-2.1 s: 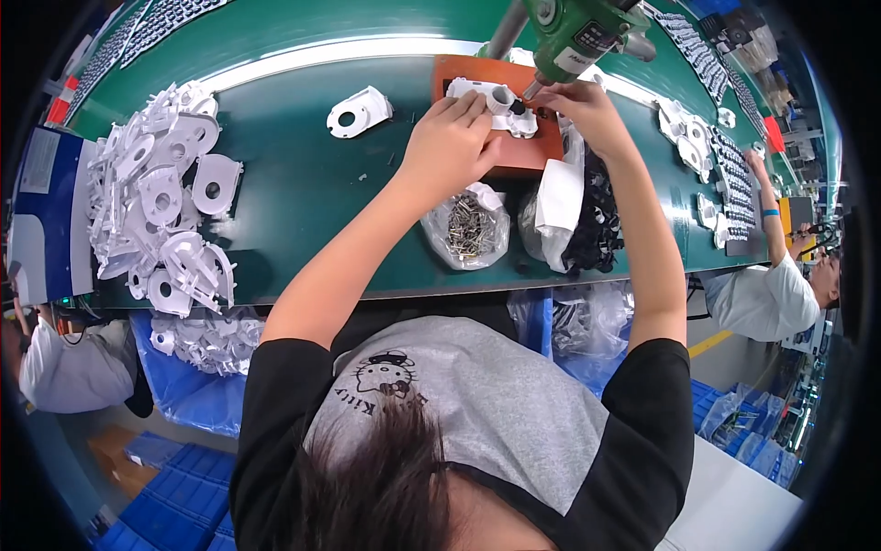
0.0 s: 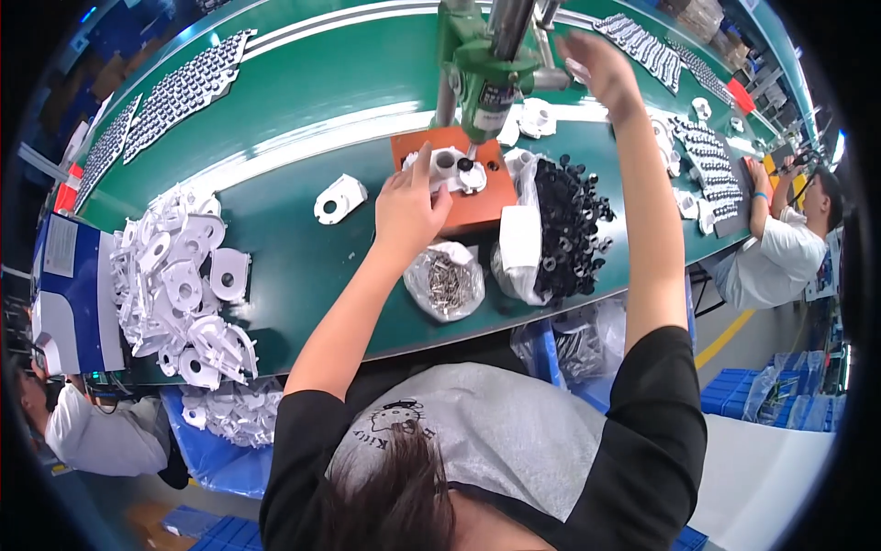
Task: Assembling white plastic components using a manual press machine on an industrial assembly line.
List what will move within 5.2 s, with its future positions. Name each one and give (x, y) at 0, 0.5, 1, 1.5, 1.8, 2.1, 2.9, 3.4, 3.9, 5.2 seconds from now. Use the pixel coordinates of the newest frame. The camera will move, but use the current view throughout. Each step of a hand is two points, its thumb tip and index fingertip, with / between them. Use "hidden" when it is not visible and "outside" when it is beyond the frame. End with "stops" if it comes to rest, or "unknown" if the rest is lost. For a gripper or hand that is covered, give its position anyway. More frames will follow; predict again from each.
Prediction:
white plastic housing assembly: (452, 169) (337, 121) (385, 89) stops
white plastic housing: (535, 118) (553, 123) (659, 192) (411, 259) (413, 247) (402, 260) (443, 284) (449, 168) (450, 162) (447, 172)
white plastic plate with hole: (230, 274) (230, 274) (232, 275) (354, 271) (376, 270) (373, 276) hidden hidden hidden hidden
small black plastic cap: hidden hidden hidden hidden hidden hidden hidden (614, 241) (614, 242) (470, 166)
left hand: (449, 186)/(438, 150) (375, 119)/(356, 101) (238, 238)/(219, 235) (351, 232)/(352, 206) (373, 260)/(377, 229) (367, 258)/(373, 237) (414, 259)/(437, 249) (436, 185)/(444, 169) (439, 177)/(428, 162) (461, 226)/(444, 183)
right hand: (590, 38)/(579, 33) (559, 120)/(558, 110) (670, 207)/(671, 189) (422, 284)/(419, 249) (422, 265)/(421, 234) (415, 283)/(402, 255) (545, 250)/(522, 233) (612, 239)/(616, 238) (615, 238)/(618, 237) (480, 172)/(475, 163)

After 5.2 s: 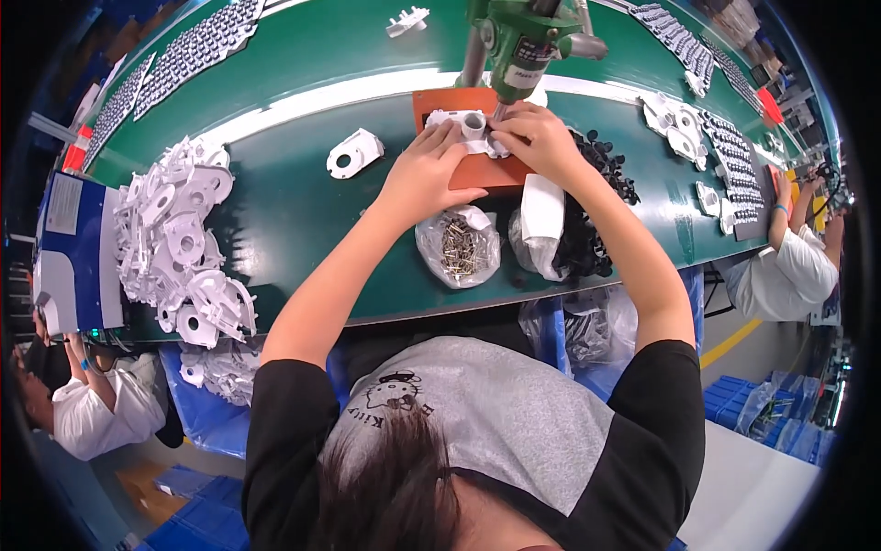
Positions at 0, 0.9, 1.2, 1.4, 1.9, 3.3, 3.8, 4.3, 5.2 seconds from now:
white plastic housing: (467, 134) (474, 133) (474, 133) (474, 133) (474, 133) (474, 133) (474, 133) (475, 132) (279, 70)
white plastic housing: (708, 198) (708, 198) (708, 198) (708, 198) (708, 198) (708, 198) (708, 198) (708, 198) (687, 190)
metal press lever: (588, 47) (588, 47) (588, 47) (588, 47) (588, 47) (593, 46) (678, 111) (642, 59) (589, 45)
left hand: (478, 190)/(463, 144) (461, 154)/(459, 146) (461, 154)/(464, 138) (463, 154)/(465, 137) (475, 177)/(463, 144) (477, 191)/(464, 148) (484, 192)/(473, 149) (456, 140)/(452, 104) (318, 155)/(281, 119)
right hand: (501, 136)/(497, 126) (455, 234)/(459, 228) (449, 236)/(452, 229) (444, 236)/(447, 227) (504, 166)/(500, 160) outside (732, 229)/(713, 205) unknown

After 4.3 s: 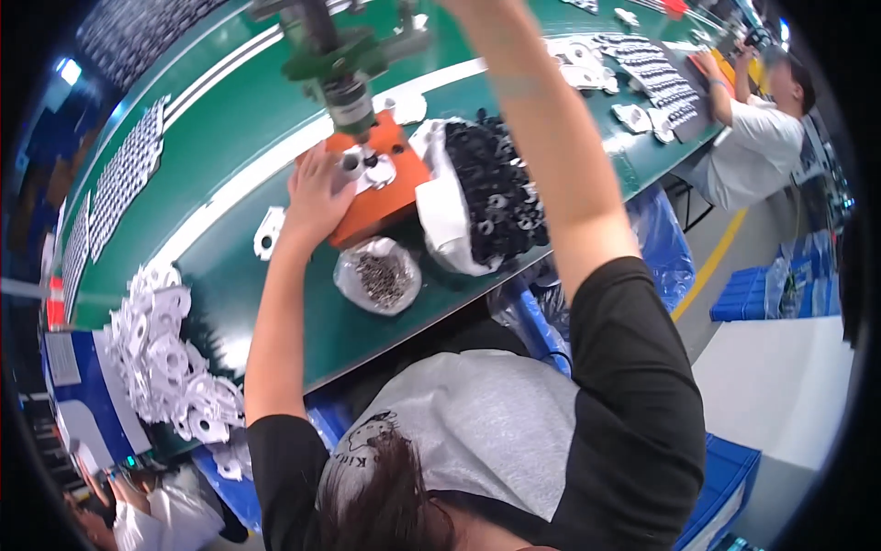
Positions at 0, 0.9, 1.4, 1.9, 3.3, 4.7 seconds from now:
white plastic housing: (358, 169) (297, 102) stops
white plastic housing: (632, 118) (610, 119) (578, 157) (303, 305) (366, 169) (357, 170)
white plastic plate with hole: hidden (170, 295) (172, 300) (310, 300) hidden hidden
small black plastic cap: hidden hidden hidden hidden (550, 189) (382, 150)
left hand: (350, 182)/(334, 151) (249, 242)/(207, 223) (163, 280)/(154, 275) (309, 268)/(310, 260) (344, 150)/(333, 144) (390, 221)/(356, 188)
right hand: outside (612, 109)/(627, 97) (591, 156)/(591, 140) (386, 304)/(338, 305) (553, 188)/(558, 183) (385, 151)/(385, 140)

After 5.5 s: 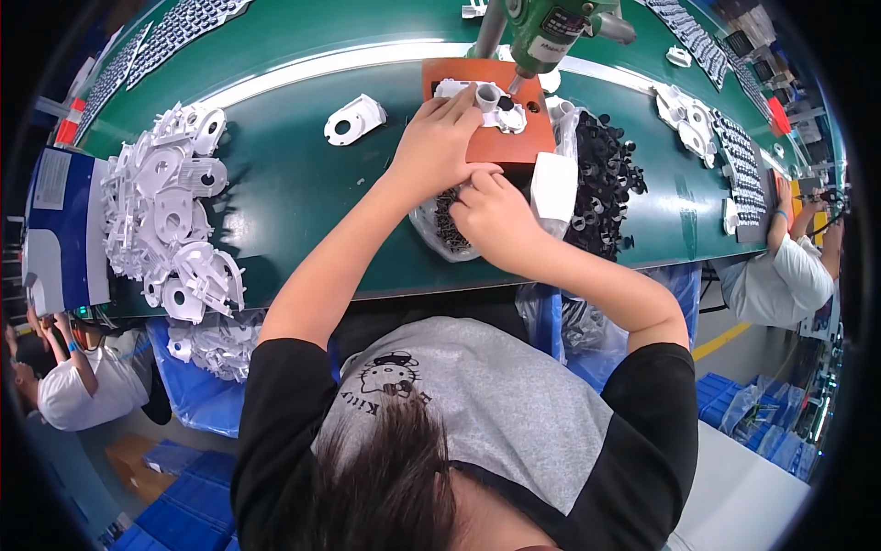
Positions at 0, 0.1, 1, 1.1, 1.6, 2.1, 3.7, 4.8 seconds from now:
white plastic housing: (483, 107) (483, 107) (483, 107) (483, 107) (483, 107) (483, 107) (508, 109) outside
small metal pin: hidden hidden (512, 135) (517, 105) (512, 99) (510, 99) hidden hidden
metal press lever: (618, 29) (618, 29) (618, 29) (618, 29) (618, 29) (618, 29) (602, 14) (616, 29)
left hand: (490, 166)/(474, 118) (492, 168)/(474, 119) (492, 165)/(473, 119) (492, 166)/(475, 122) (494, 165)/(476, 121) (493, 167)/(472, 122) (462, 109)/(472, 79) (225, 144)/(229, 131)
right hand: (464, 223)/(467, 219) (463, 224)/(465, 217) (528, 135)/(525, 126) (531, 108)/(529, 104) (516, 97)/(514, 91) (515, 96)/(513, 94) outside (700, 164)/(700, 158)

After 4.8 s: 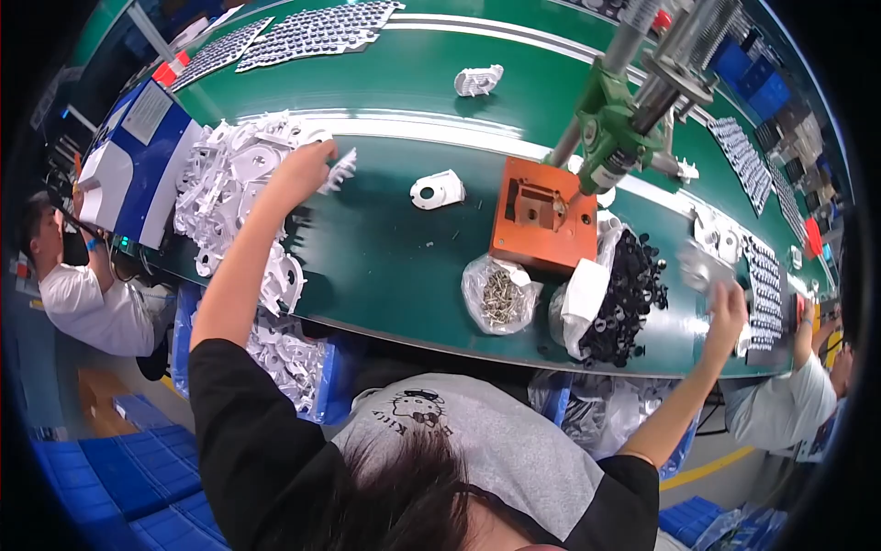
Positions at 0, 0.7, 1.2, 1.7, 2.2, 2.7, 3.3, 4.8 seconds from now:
white plastic housing: (705, 266) (532, 251) (510, 238) (499, 259) (503, 269) (494, 265) (486, 254) (551, 208)
white plastic plate with hole: (339, 169) (454, 269) (461, 226) (474, 268) (490, 286) hidden hidden hidden
left hand: (324, 167)/(331, 158) (428, 261)/(448, 254) (448, 244)/(463, 231) (486, 285)/(465, 263) (493, 318)/(498, 314) (493, 301)/(465, 263) (464, 255)/(468, 230) (536, 263)/(537, 194)
right hand: (721, 287)/(723, 282) (560, 229)/(542, 217) (533, 255)/(517, 238) (523, 260)/(496, 245) (524, 268)/(497, 253) (524, 259)/(509, 243) (507, 292)/(522, 261) (590, 216)/(590, 207)

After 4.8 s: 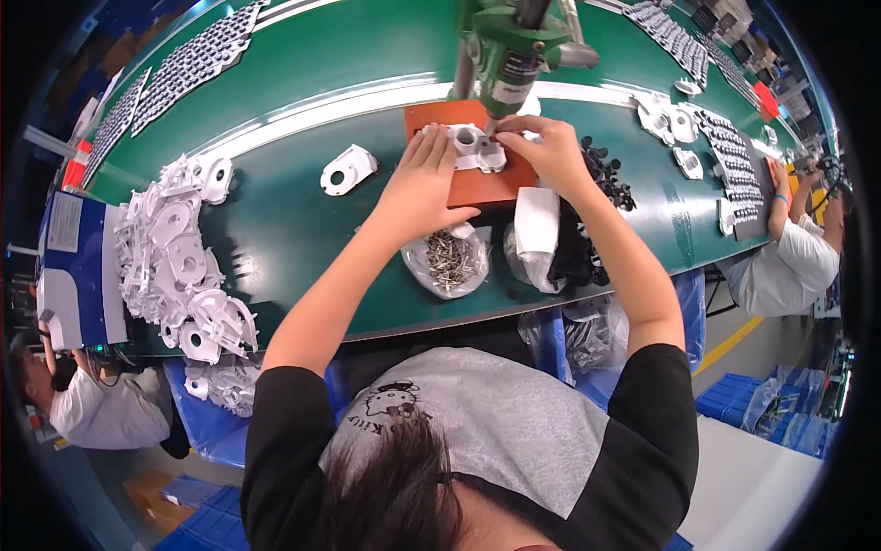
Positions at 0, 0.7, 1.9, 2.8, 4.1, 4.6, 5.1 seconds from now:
white plastic housing: (468, 146) (458, 147) (464, 149) (464, 149) (464, 149) (380, 79) (397, 37)
white plastic housing: hidden hidden hidden hidden hidden (678, 128) (670, 162)
small metal pin: hidden hidden (444, 235) (497, 137) hidden hidden hidden
metal press lever: (578, 55) (578, 55) (578, 55) (578, 55) (682, 111) (581, 57) (581, 57)
left hand: (472, 208)/(447, 137) (470, 206)/(448, 138) (466, 183)/(444, 136) unknown
right hand: (512, 139)/(509, 130) (491, 160)/(489, 147) (455, 249)/(460, 242) (494, 135)/(494, 129) (740, 232)/(712, 203) (674, 140)/(685, 124) (673, 165)/(674, 158)

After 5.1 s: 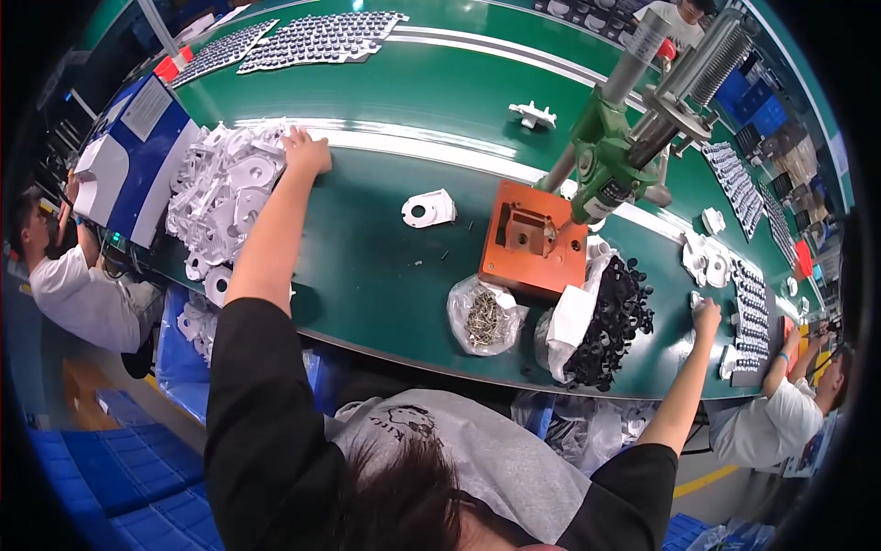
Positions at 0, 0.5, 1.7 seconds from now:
white plastic housing: (698, 303) (583, 335) (485, 284)
white plastic plate with hole: (315, 154) (308, 177) (468, 286)
left hand: (321, 156)/(317, 141) (311, 172)/(314, 162) (480, 326)/(452, 264)
right hand: (700, 307)/(703, 300) (588, 350)/(599, 330) (482, 295)/(497, 277)

